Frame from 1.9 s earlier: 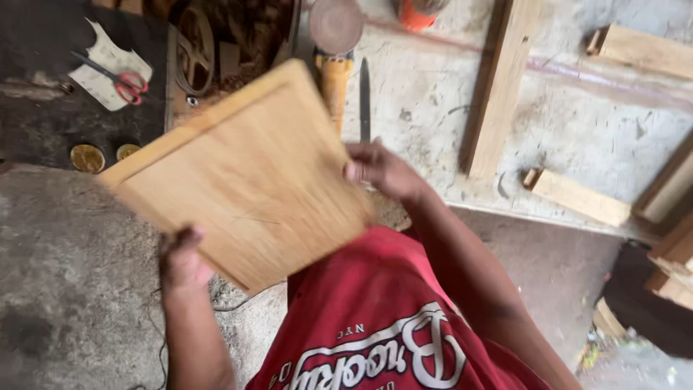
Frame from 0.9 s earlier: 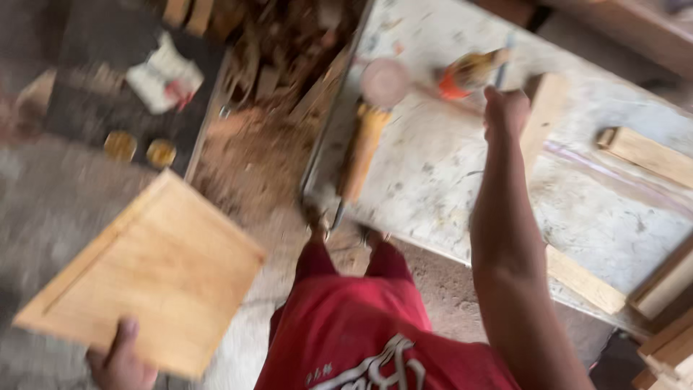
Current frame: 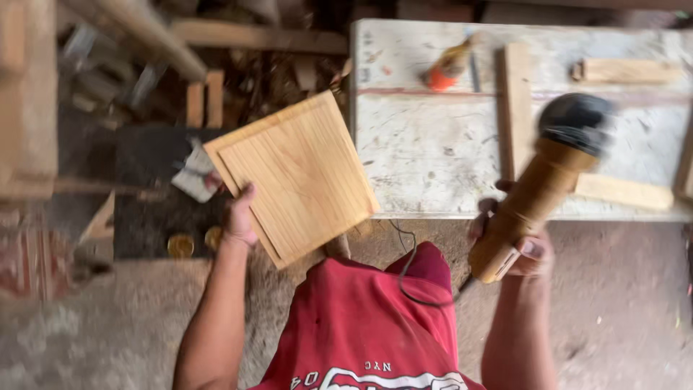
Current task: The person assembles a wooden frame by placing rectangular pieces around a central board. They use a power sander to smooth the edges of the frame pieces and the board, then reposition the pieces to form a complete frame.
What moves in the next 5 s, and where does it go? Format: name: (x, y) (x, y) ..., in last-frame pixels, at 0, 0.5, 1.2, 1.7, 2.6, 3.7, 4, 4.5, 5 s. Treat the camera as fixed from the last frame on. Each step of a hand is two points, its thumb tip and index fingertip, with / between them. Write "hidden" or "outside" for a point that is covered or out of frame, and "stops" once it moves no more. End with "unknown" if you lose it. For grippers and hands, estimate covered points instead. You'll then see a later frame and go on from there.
square wooden panel: (295, 179) (467, 158) (517, 148) (517, 148) (505, 140) (512, 137) (506, 139) (512, 138) (507, 142)
yellow angle grinder with sanding disc: (541, 186) outside (621, 297) (598, 257) (495, 226) (587, 248) (558, 237) (529, 229) (570, 239)
left hand: (249, 175)/(249, 159) (432, 133)/(410, 124) (503, 352)/(534, 352) (492, 326)/(523, 315) (459, 149)/(490, 113) (469, 169)/(493, 114) (459, 156)/(484, 113) (466, 168)/(492, 115) (461, 165)/(487, 112)
right hand: (518, 241)/(496, 179) outside (553, 305)/(542, 279) (528, 275)/(520, 259) (444, 268)/(441, 244) (517, 277)/(515, 265) (493, 272)/(488, 249) (471, 266)/(465, 248) (506, 272)/(502, 259)

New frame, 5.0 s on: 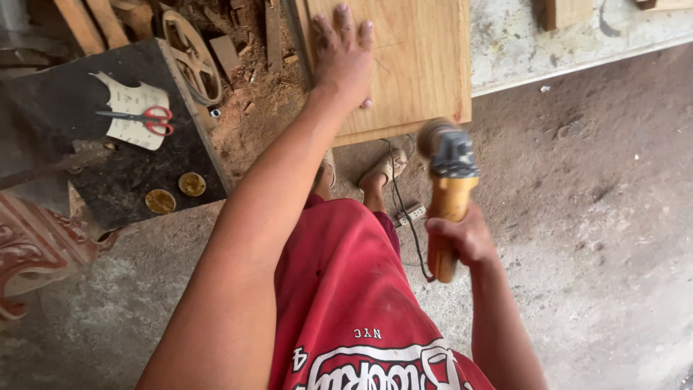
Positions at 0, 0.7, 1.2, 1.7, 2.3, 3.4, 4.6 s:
square wooden panel: (390, 56) (391, 54) (390, 53) (398, 50) (392, 55) (387, 52) (363, 83)
yellow angle grinder with sanding disc: (449, 198) (426, 198) (431, 197) (412, 203) (392, 211) (447, 193) (378, 243)
left hand: (360, 101)/(363, 14) (364, 101)/(367, 13) (367, 103)/(364, 10) (372, 100)/(369, 9) (354, 89)/(367, 9) (358, 99)/(311, 35) (311, 117)/(313, 40)
right hand: (430, 224)/(434, 202) (403, 223)/(413, 198) (413, 223)/(421, 202) (400, 230)/(406, 199) (385, 239)/(384, 205) (436, 220)/(439, 190) (365, 273)/(367, 242)

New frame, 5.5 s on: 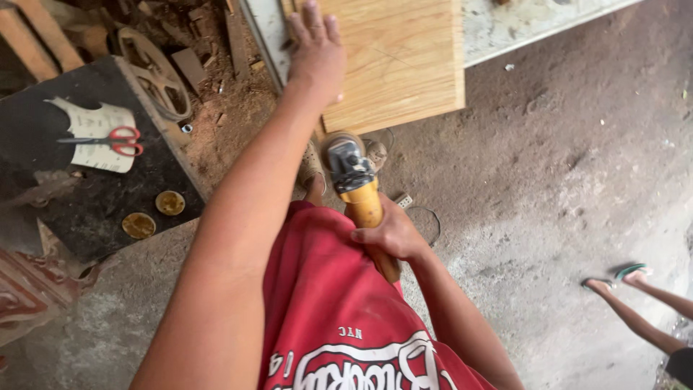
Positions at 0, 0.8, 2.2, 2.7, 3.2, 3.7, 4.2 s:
square wooden panel: (381, 46) (365, 56) (374, 53) (344, 56) (296, 52) outside (399, 9)
yellow angle grinder with sanding disc: (364, 204) (423, 197) (431, 197) (492, 189) (493, 177) (480, 169) (439, 187)
left hand: (322, 82)/(329, 9) (333, 100)/(323, 17) (342, 107)/(326, 18) (332, 148)/(355, 88) (323, 141)/(323, 81) (402, 18)/outside (362, 58)/outside
right hand: (355, 235)/(358, 203) (413, 226)/(416, 200) (423, 227)/(421, 192) (479, 211)/(478, 188) (478, 201)/(481, 172) (465, 189)/(469, 164) (428, 211)/(425, 180)

